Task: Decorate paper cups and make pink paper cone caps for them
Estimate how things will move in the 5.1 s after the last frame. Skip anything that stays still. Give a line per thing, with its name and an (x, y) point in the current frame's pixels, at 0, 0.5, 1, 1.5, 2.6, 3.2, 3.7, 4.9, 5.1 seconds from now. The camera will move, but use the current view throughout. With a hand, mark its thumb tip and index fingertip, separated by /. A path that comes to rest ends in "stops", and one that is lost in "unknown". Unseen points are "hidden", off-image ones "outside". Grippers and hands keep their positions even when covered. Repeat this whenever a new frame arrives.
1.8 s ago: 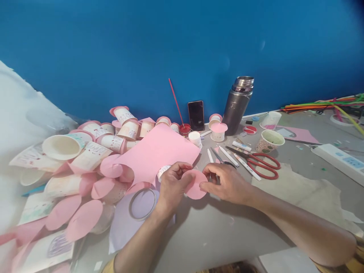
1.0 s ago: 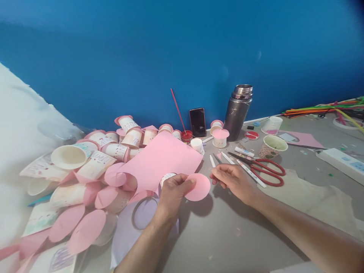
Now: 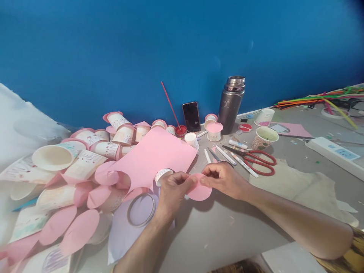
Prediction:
pink paper circle cap: (199, 187) (203, 188) (203, 189) (199, 186) (201, 188) (205, 195) (204, 193) (199, 185) (199, 184)
left hand: (197, 177)/(193, 185) (200, 182)/(197, 185) (202, 182)/(197, 188) (196, 179)/(191, 189) (204, 183)/(201, 189) (207, 185)/(200, 197) (207, 184)/(199, 196) (197, 181)/(193, 192) (195, 181)/(191, 191)
right hand: (201, 181)/(204, 184) (204, 178)/(207, 182) (203, 179)/(208, 183) (206, 180)/(214, 185) (205, 178)/(206, 175) (205, 184)/(201, 173) (202, 182)/(201, 173) unknown

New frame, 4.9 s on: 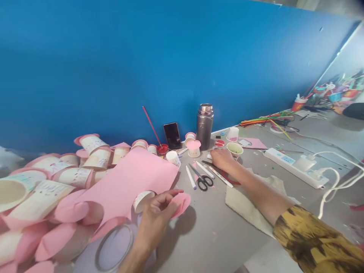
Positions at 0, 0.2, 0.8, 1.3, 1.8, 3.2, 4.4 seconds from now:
pink paper circle cap: (180, 204) (180, 203) (183, 204) (183, 207) (183, 207) (183, 205) (189, 217)
white glue stick: (212, 157) (212, 157) (195, 175) (191, 186) (188, 193) (190, 198) (197, 192)
left hand: (178, 199)/(175, 213) (177, 200)/(173, 212) (179, 201)/(180, 209) (179, 200)/(180, 207) (180, 199)/(182, 207) (182, 200)/(183, 206) (187, 206)/(183, 216)

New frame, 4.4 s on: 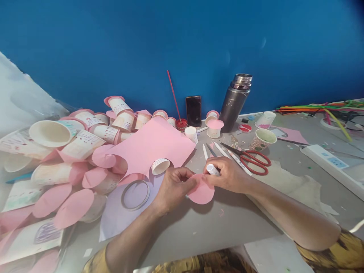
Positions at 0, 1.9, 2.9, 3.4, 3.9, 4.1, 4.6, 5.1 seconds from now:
pink paper circle cap: (201, 190) hidden hidden (193, 181) (192, 186) (199, 180) (197, 178) (194, 178)
white glue stick: (213, 170) (209, 162) (210, 163) (210, 166) (213, 175) (225, 172) (220, 169) (223, 166)
right hand: (205, 177)/(211, 182) (198, 173)/(205, 170) (196, 172)/(206, 168) (194, 175)/(199, 167) (198, 176)/(202, 176) (204, 169)/(206, 173) (204, 167)/(203, 168) (217, 167)/(217, 167)

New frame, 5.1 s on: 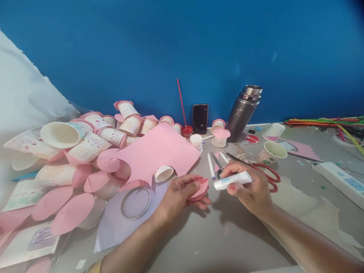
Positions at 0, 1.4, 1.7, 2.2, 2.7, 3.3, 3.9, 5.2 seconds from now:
pink paper circle cap: (199, 190) (205, 193) (204, 194) (206, 194) (208, 199) (202, 215) (204, 208) (206, 198)
white glue stick: (233, 180) (215, 183) (214, 184) (218, 183) (217, 185) (235, 156) (220, 174) (218, 168)
left hand: (204, 181)/(205, 180) (208, 185)/(213, 204) (201, 178)/(209, 208) (207, 189)/(218, 179) (217, 200)/(221, 201) (200, 187)/(201, 181) (198, 206)/(196, 196) (198, 187)/(202, 192)
right hand: (227, 182)/(225, 180) (209, 183)/(208, 179) (209, 186)/(207, 180) (210, 185)/(210, 179) (210, 187)/(209, 183) (228, 157)/(225, 150) (212, 179)/(211, 173) (209, 184)/(209, 168)

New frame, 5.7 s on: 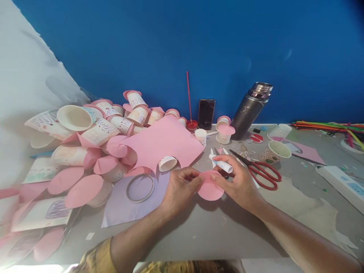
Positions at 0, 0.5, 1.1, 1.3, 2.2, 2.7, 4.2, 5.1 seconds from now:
pink paper circle cap: (210, 186) (211, 188) (210, 189) (210, 189) (208, 193) (212, 195) (209, 194) (207, 169)
left hand: (203, 177)/(202, 186) (207, 179)/(204, 188) (204, 181)/(202, 193) (205, 181)/(201, 191) (207, 182)/(202, 192) (211, 186)/(206, 193) (206, 185)/(202, 196) (189, 168)/(193, 154)
right hand: (215, 174)/(213, 162) (214, 177)/(211, 164) (214, 179)/(211, 165) (214, 178)/(210, 164) (212, 182)/(209, 168) (215, 180)/(209, 166) (213, 178)/(209, 166) (216, 171)/(214, 159)

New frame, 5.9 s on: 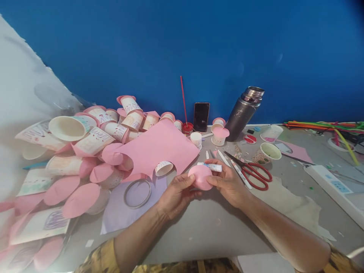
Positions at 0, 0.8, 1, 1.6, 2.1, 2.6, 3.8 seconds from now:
pink paper circle cap: (201, 177) (207, 167) (197, 172) (197, 172) (198, 172) (196, 175) (196, 174)
white glue stick: (211, 167) (219, 163) (208, 169) (203, 174) stops
left hand: (197, 176)/(204, 179) (188, 164)/(200, 166) (183, 158)/(202, 164) (182, 161)/(200, 161) (182, 165)/(202, 164) (180, 166)/(202, 165) (173, 157)/(201, 161)
right hand: (206, 178)/(206, 164) (210, 170)/(212, 160) (205, 179)/(201, 166) (200, 178)/(196, 170) (201, 178)/(196, 169) (199, 181)/(193, 173) (199, 177)/(196, 173)

